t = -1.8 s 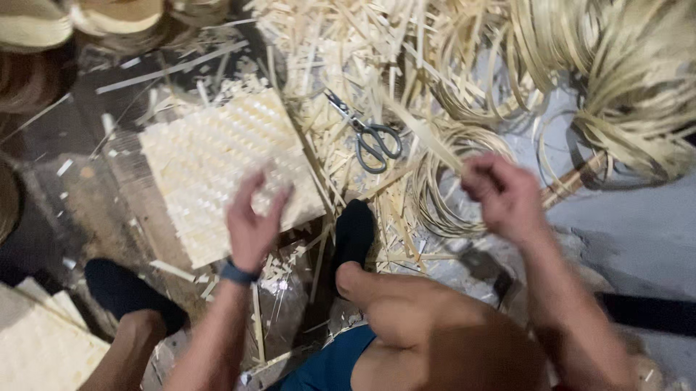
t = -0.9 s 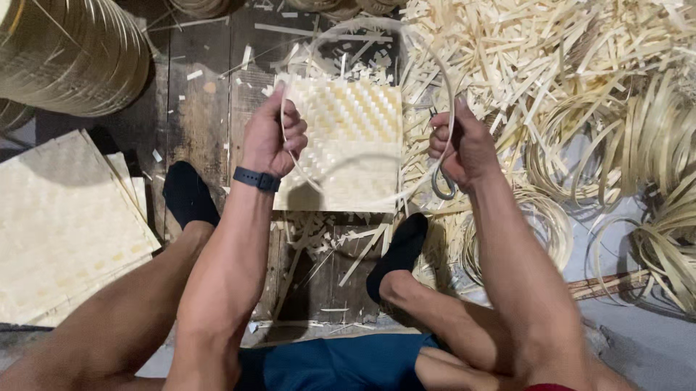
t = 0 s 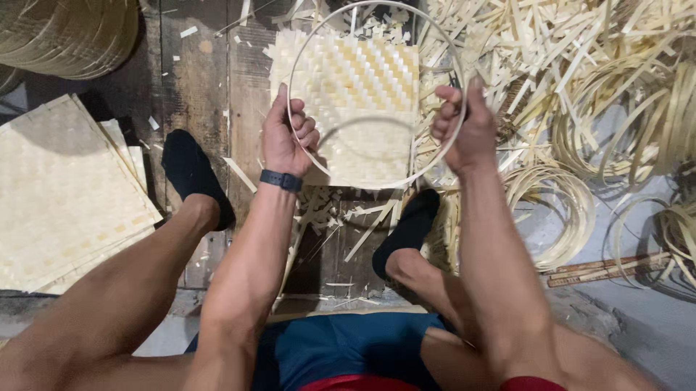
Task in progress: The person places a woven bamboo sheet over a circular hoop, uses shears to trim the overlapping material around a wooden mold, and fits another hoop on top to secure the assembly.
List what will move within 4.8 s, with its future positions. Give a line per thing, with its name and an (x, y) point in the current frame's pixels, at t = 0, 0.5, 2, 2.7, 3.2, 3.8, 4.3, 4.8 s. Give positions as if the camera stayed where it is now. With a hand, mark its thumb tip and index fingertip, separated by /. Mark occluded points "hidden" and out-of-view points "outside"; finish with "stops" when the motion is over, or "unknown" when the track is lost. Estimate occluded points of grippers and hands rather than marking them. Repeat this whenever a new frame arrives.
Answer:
thin bamboo hoop: (376, 95) (362, 88) (345, 110) (345, 113) (343, 113) (347, 116) (350, 113) (346, 134)
woven bamboo sheet: (348, 111) (348, 111) (348, 111) (348, 111) (348, 111) (343, 109) (350, 106) (346, 131)
left hand: (277, 86)/(294, 108) (266, 94)/(284, 114) (279, 109)/(272, 103) (280, 111)/(274, 107) (280, 113)/(275, 110) (301, 90)/(298, 77) (340, 55)/(340, 50) (343, 60)/(334, 78)
right hand: (479, 80)/(446, 102) (464, 107)/(434, 114) (406, 116)/(409, 111) (406, 120)/(412, 117) (404, 117)/(409, 116) (328, 178)/(340, 125) (322, 175)/(325, 136) (376, 72)/(377, 94)

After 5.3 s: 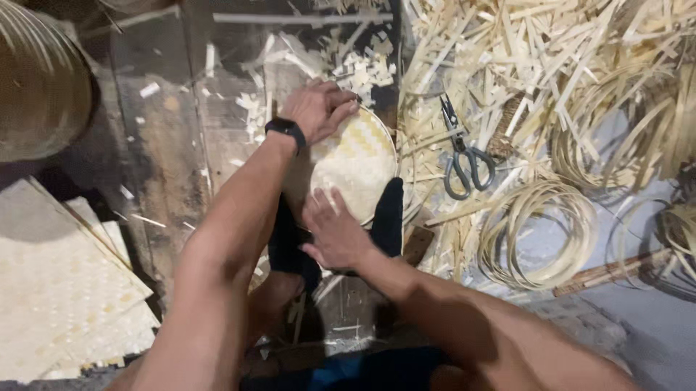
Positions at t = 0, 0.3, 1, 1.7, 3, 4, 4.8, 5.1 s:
thin bamboo hoop: (339, 165) (338, 171) (332, 152) (343, 160) (344, 180) (344, 169) (347, 171) (350, 172)
woven bamboo sheet: (343, 165) (341, 171) (332, 152) (343, 160) (348, 176) (345, 169) (347, 171) (350, 172)
round wooden mold: hidden hidden hidden (342, 157) (346, 178) (344, 168) (346, 171) (349, 172)
metal shears: (462, 151) (462, 151) (462, 151) (462, 151) (465, 141) (419, 168) (415, 155) (409, 145)
left hand: (353, 107)/(351, 96) (352, 112)/(345, 114) (238, 169)/(220, 156) (220, 144)/(253, 144) (336, 181)/(323, 137) (377, 189)/(367, 148) (365, 202)/(379, 163) (366, 203)/(382, 171)
right hand: (313, 235)/(313, 197) (314, 238)/(309, 218) (498, 189)/(499, 178) (439, 149)/(418, 147) (449, 164)/(457, 152) (427, 182)/(440, 178) (428, 165)/(442, 160) (423, 165)/(441, 148)

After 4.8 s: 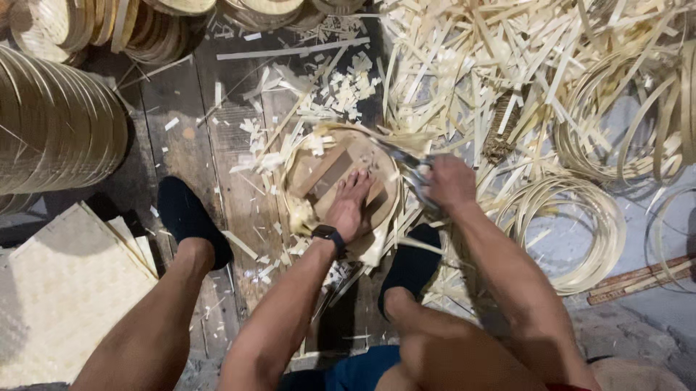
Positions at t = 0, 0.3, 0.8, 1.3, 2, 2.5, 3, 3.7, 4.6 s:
metal shears: (408, 165) (398, 156) (390, 156) (398, 157) (415, 163) (404, 164) (397, 158) (412, 165) (406, 159)
left hand: (362, 213)/(371, 175) (362, 213)/(376, 182) (366, 228)/(376, 202) (362, 233)/(366, 221) (378, 179)/(325, 168) (378, 200)/(337, 171) (370, 216)/(347, 171) (353, 229)/(361, 185) (356, 233)/(372, 212)
right hand: (424, 173)/(438, 167) (416, 173)/(433, 155) (411, 166)/(421, 163) (413, 167)/(422, 161) (427, 173)/(439, 164) (419, 173)/(432, 163) (411, 168)/(426, 161) (419, 168)/(430, 163) (420, 158)/(423, 154)

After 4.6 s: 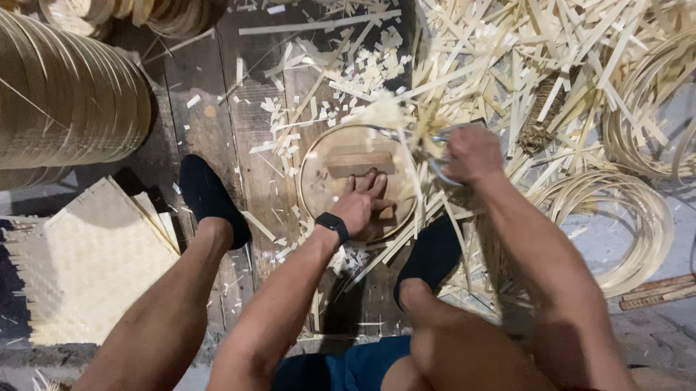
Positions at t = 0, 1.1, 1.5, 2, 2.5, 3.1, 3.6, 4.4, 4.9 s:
thin bamboo hoop: (358, 184) (356, 185) (357, 188) (355, 186) (355, 187) (359, 195) (358, 189) (359, 174) (351, 157)
woven bamboo sheet: (358, 181) hidden hidden hidden hidden hidden hidden hidden (350, 151)
round wooden mold: (358, 184) (356, 186) (357, 189) (354, 187) (355, 188) (359, 197) (357, 190) (360, 174) (357, 163)
metal shears: (433, 150) (456, 152) (431, 153) (425, 151) (513, 141) (497, 145) stops
left hand: (375, 223)/(393, 203) (380, 226)/(366, 210) (392, 173)/(336, 158) (396, 196)/(354, 157) (371, 164)/(356, 145) (387, 144)/(380, 137) (315, 152)/(310, 154) (321, 208)/(325, 210) (314, 190)/(313, 178)
right hand: (447, 149)/(452, 145) (460, 154)/(475, 149) (430, 163)/(451, 151) (428, 157)/(442, 145) (493, 160)/(528, 161) (413, 189)/(416, 191) (411, 198)/(419, 196) (409, 196)/(410, 203) (389, 188)/(394, 173)

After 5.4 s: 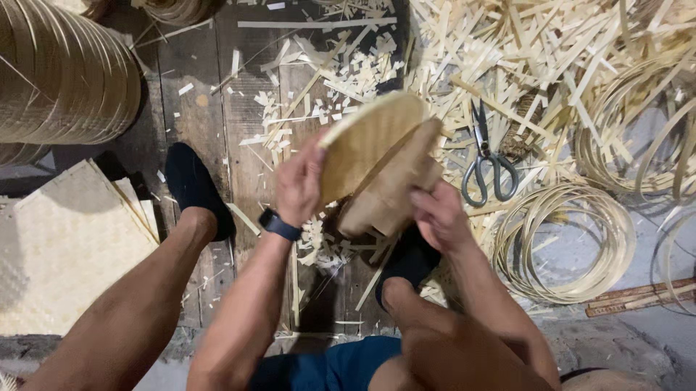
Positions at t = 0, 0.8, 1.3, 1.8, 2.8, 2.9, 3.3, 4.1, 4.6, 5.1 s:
thin bamboo hoop: (364, 147) (330, 160) (352, 164) (261, 75) outside outside outside outside outside outside
woven bamboo sheet: (362, 150) (330, 160) (352, 164) (260, 75) outside outside outside outside outside outside
round wooden mold: (389, 185) (402, 157) (356, 154) stops
left hand: (314, 149)/(322, 136) (270, 108)/(278, 122) (402, 229)/(396, 190) (209, 163)/(231, 139) outside outside outside outside outside (179, 228)/(133, 224)
right hand: (414, 192)/(402, 176) (414, 186)/(396, 178) (419, 220)/(424, 212) (417, 212)/(419, 209) (415, 202)/(420, 201) (416, 201)/(420, 200) (417, 199)/(420, 198) (417, 199)/(422, 198) (417, 198)/(422, 196) (424, 192)/(431, 191)

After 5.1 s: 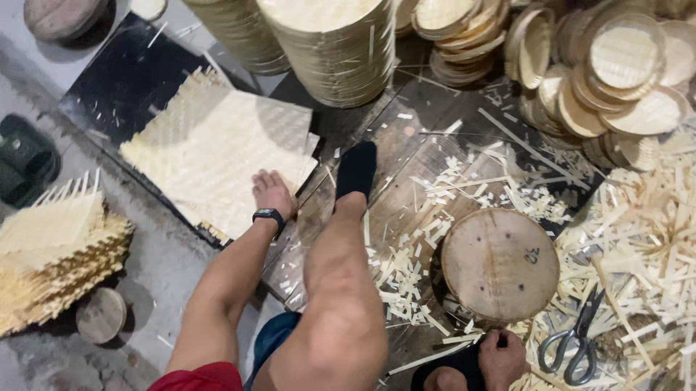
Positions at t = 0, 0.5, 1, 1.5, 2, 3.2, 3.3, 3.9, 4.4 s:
woven bamboo sheet: (223, 154) (184, 143) (215, 153) (242, 117) (519, 269) (477, 254) (473, 252) (470, 245) (499, 269)
left hand: (294, 197)/(271, 169) (165, 168)/(172, 150) (248, 201)/(250, 195) (202, 123)/(202, 139) (444, 287)/(466, 280) (433, 226)/(425, 221) (428, 225)/(418, 219) (434, 227)/(420, 211) (477, 205)/(472, 173)
right hand: (494, 329)/(498, 332) (498, 331)/(506, 334) (500, 331)/(503, 336) (501, 330)/(506, 331) (571, 342)/(556, 330) (520, 307)/(522, 303) (518, 306)/(523, 304) outside outside

